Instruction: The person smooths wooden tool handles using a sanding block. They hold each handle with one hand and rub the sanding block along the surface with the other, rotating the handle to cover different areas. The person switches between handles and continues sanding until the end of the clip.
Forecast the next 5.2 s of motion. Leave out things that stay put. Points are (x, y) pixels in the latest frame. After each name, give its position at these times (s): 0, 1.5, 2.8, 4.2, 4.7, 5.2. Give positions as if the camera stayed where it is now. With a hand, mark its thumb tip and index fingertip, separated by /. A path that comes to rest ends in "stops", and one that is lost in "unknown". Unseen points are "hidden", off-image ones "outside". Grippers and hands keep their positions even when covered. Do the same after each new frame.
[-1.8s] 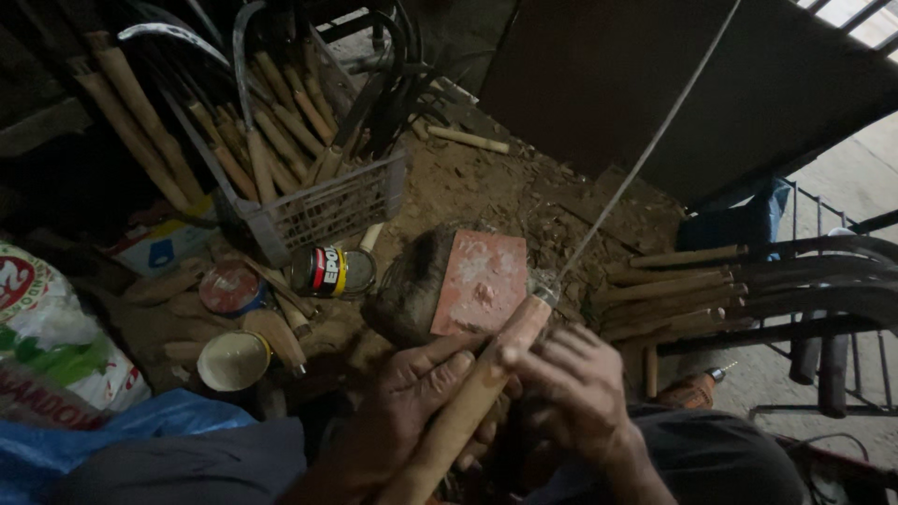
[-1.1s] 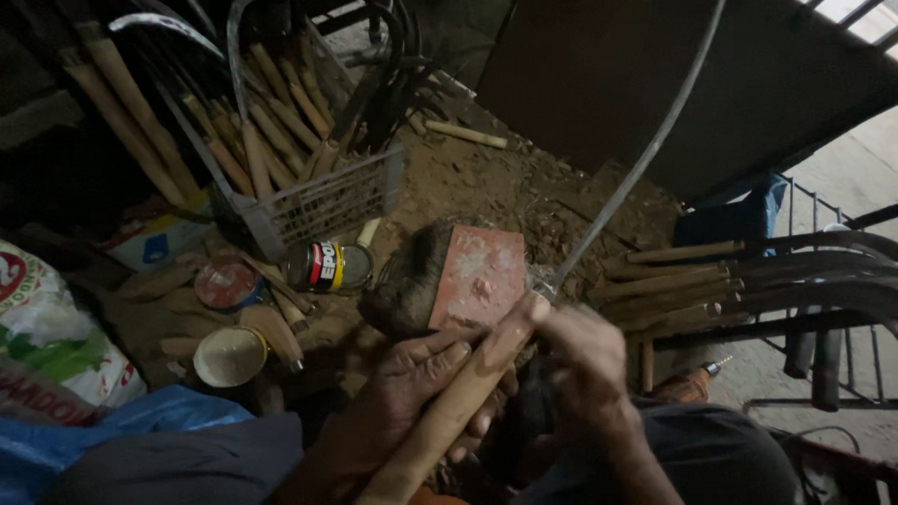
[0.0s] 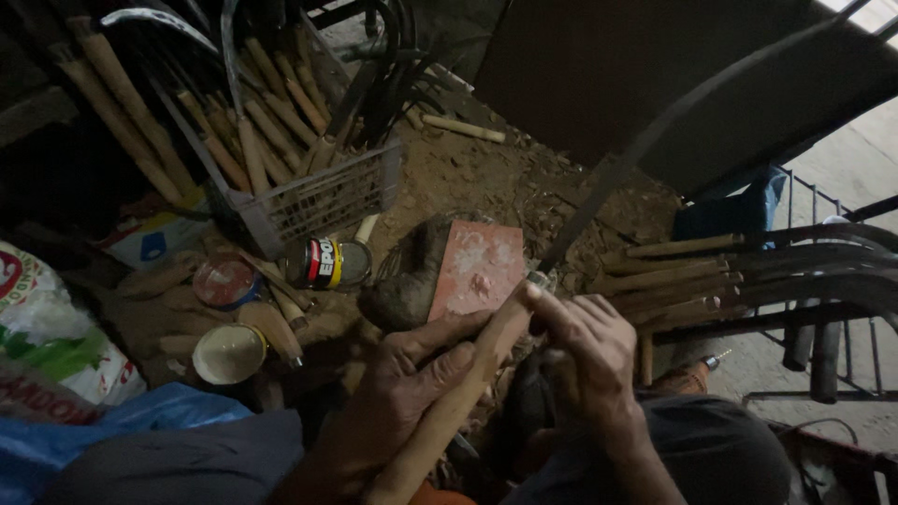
wooden-handled sickle: (526, 295) (458, 243) (588, 271) stops
left hand: (468, 345)/(502, 322) (430, 306)/(449, 275) (510, 253)/(523, 238) (442, 284)/(443, 268) (387, 250)/(392, 235) (338, 138)/(323, 119)
right hand: (547, 336)/(527, 295) (452, 388)/(480, 315) (576, 311)/(596, 305) (601, 268)/(602, 254) (479, 299)/(459, 274) (443, 332)/(439, 305)

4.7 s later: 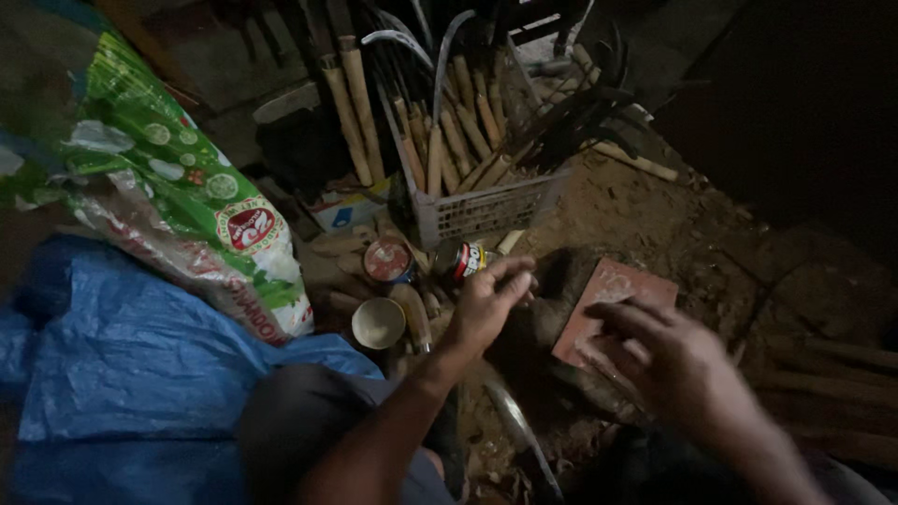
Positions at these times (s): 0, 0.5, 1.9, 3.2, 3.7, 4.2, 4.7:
sickle with pale wooden handle: hidden hidden (561, 169) (573, 253) (590, 284) (587, 305) (586, 287)
left hand: (528, 274)/(535, 260) (507, 156)/(499, 136) (542, 196)/(553, 121) (599, 298)/(609, 256) (609, 337)/(607, 273) (614, 366)/(625, 325) (610, 341)/(631, 305)
right hand: (611, 351)/(595, 319) (561, 369)/(563, 341) (554, 339)/(576, 282) (540, 364)/(559, 323) (538, 375)/(553, 325) (541, 376)/(559, 342) (541, 377)/(567, 338)

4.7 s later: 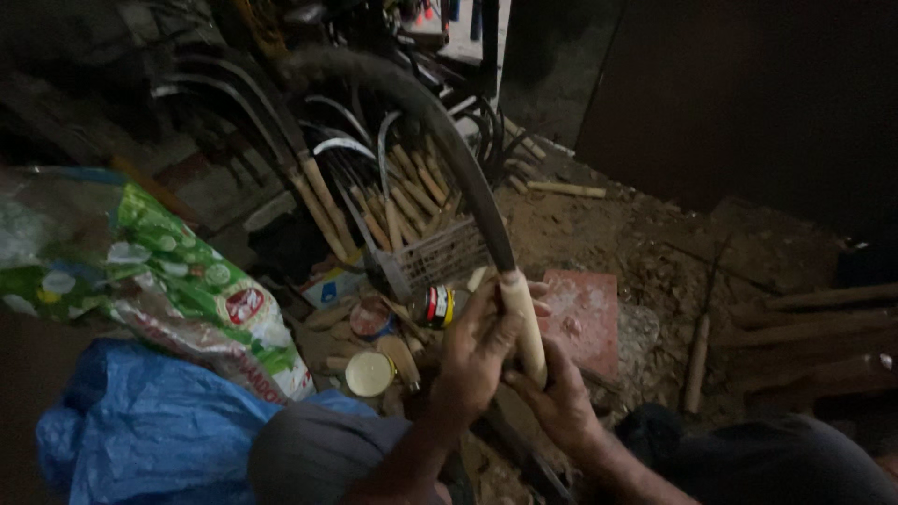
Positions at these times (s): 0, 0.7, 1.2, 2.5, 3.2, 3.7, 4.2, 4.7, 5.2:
sickle with pale wooden handle: (512, 282) (435, 237) (463, 228) (532, 291) (534, 314) (533, 319) (536, 312) (558, 260) (549, 249)
small putty spatula: hidden hidden hidden (589, 336) (589, 340) (583, 344) (582, 348) (574, 332) (560, 339)
left hand: (516, 308)/(530, 280) (468, 289)/(470, 254) (470, 295)/(500, 289) (515, 326)/(529, 336) (522, 338)/(533, 351) (522, 339)/(534, 352) (526, 327)/(539, 340) (530, 300)/(561, 306) (514, 293)/(553, 309)
right hand: (510, 375)/(525, 336) (510, 389)/(533, 335) (516, 406)/(527, 361) (608, 356)/(601, 343) (606, 365)/(593, 340) (590, 371)/(588, 345) (599, 362)/(587, 345) (596, 356)/(590, 330) (583, 363)/(570, 340)

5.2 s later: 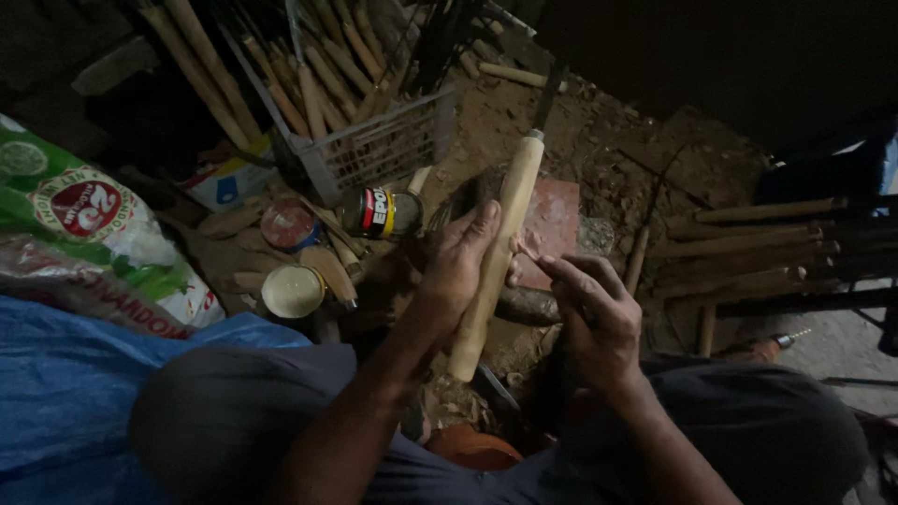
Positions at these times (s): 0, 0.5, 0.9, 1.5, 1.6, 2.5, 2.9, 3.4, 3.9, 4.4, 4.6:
sickle with pale wooden handle: (532, 147) (552, 160) (554, 166) (566, 171) (567, 171) (539, 162) (533, 159) (545, 162) (551, 170) (545, 167) (538, 167)
small putty spatula: (536, 258) (544, 263) (553, 257) (551, 264) (554, 263) (529, 276) (521, 295) (535, 264) (546, 244) (534, 260) (526, 271)
left hand: (487, 203)/(527, 222) (497, 217)/(531, 206) (500, 219)/(534, 217) (507, 230)/(542, 216) (507, 229)/(543, 235) (495, 215)/(537, 224) (486, 215)/(524, 237) (489, 218)/(524, 242) (496, 224)/(529, 240) (496, 220)/(534, 237) (493, 219)/(527, 220)
right hand: (558, 284)/(549, 260) (572, 281)/(551, 267) (590, 277)/(566, 260) (577, 289)/(570, 264) (579, 282)/(571, 260) (566, 296)/(542, 279) (555, 309)/(530, 288) (566, 287)/(559, 260) (574, 265)/(573, 241) (559, 277)/(551, 257) (558, 287)/(543, 270)

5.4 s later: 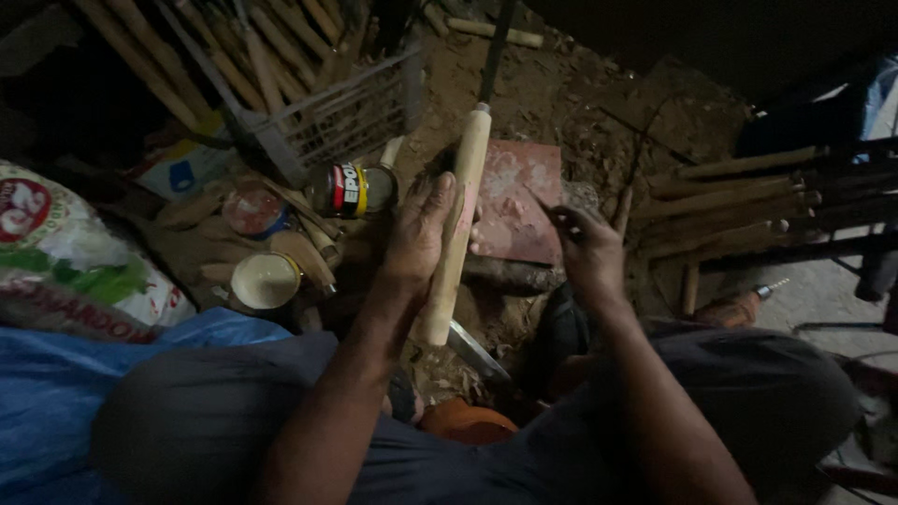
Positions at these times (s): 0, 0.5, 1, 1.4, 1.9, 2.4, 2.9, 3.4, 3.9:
sickle with pale wooden handle: (480, 121) (484, 143) (492, 144) (490, 143) (495, 133) (527, 138) (525, 141) (537, 143) (547, 152)
small putty spatula: (542, 203) (536, 220) (526, 225) (524, 230) (550, 196) (533, 210) (528, 229) (546, 216) (563, 209)
left hand: (441, 177)/(468, 193) (449, 191)/(478, 208) (452, 189)/(485, 208) (449, 188)/(481, 208) (453, 184)/(485, 210) (472, 197)/(514, 232) (465, 202)/(508, 225) (478, 207)/(520, 208) (484, 214)/(524, 213)
right hand: (561, 225)/(557, 206) (558, 228)/(545, 220) (534, 241)/(537, 228) (536, 247)/(534, 235) (570, 231)/(567, 210) (555, 231)/(544, 211) (563, 255)/(552, 224) (580, 243)/(570, 220) (586, 228)/(589, 204)

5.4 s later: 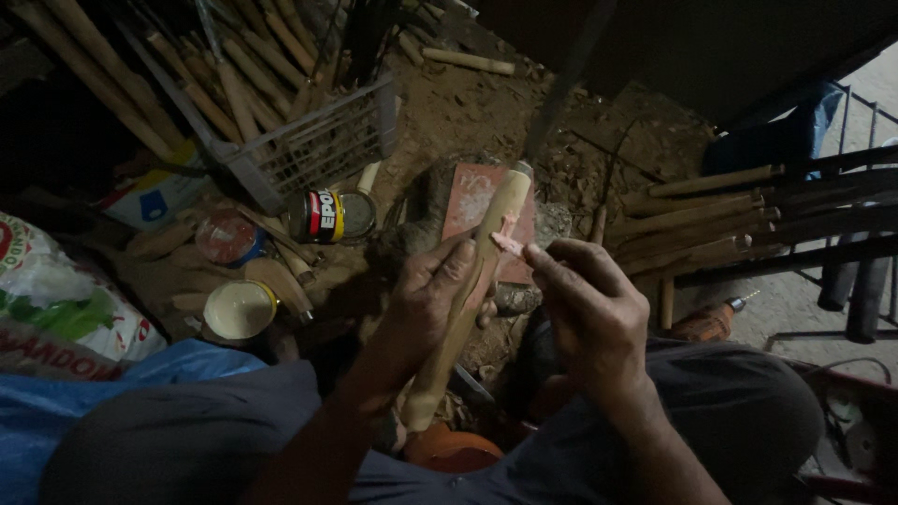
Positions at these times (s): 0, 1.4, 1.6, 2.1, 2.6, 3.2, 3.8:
sickle with pale wooden handle: (518, 180) (525, 184) (523, 186) (521, 181) (514, 177) (511, 176) (490, 162)
small putty spatula: (516, 248) (537, 231) (541, 225) (532, 235) (525, 247) (516, 246) (501, 272)
left hand: (465, 243)/(498, 229) (472, 247)/(500, 229) (470, 248)/(495, 229) (472, 246)/(497, 225) (460, 239)/(494, 229) (457, 235)/(502, 249) (441, 222)/(486, 240)
right hand: (543, 272)/(530, 245) (555, 252)/(550, 225) (565, 248)/(557, 220) (549, 254)/(540, 232) (552, 268)/(541, 243) (535, 268)/(527, 246) (528, 289)/(514, 265)

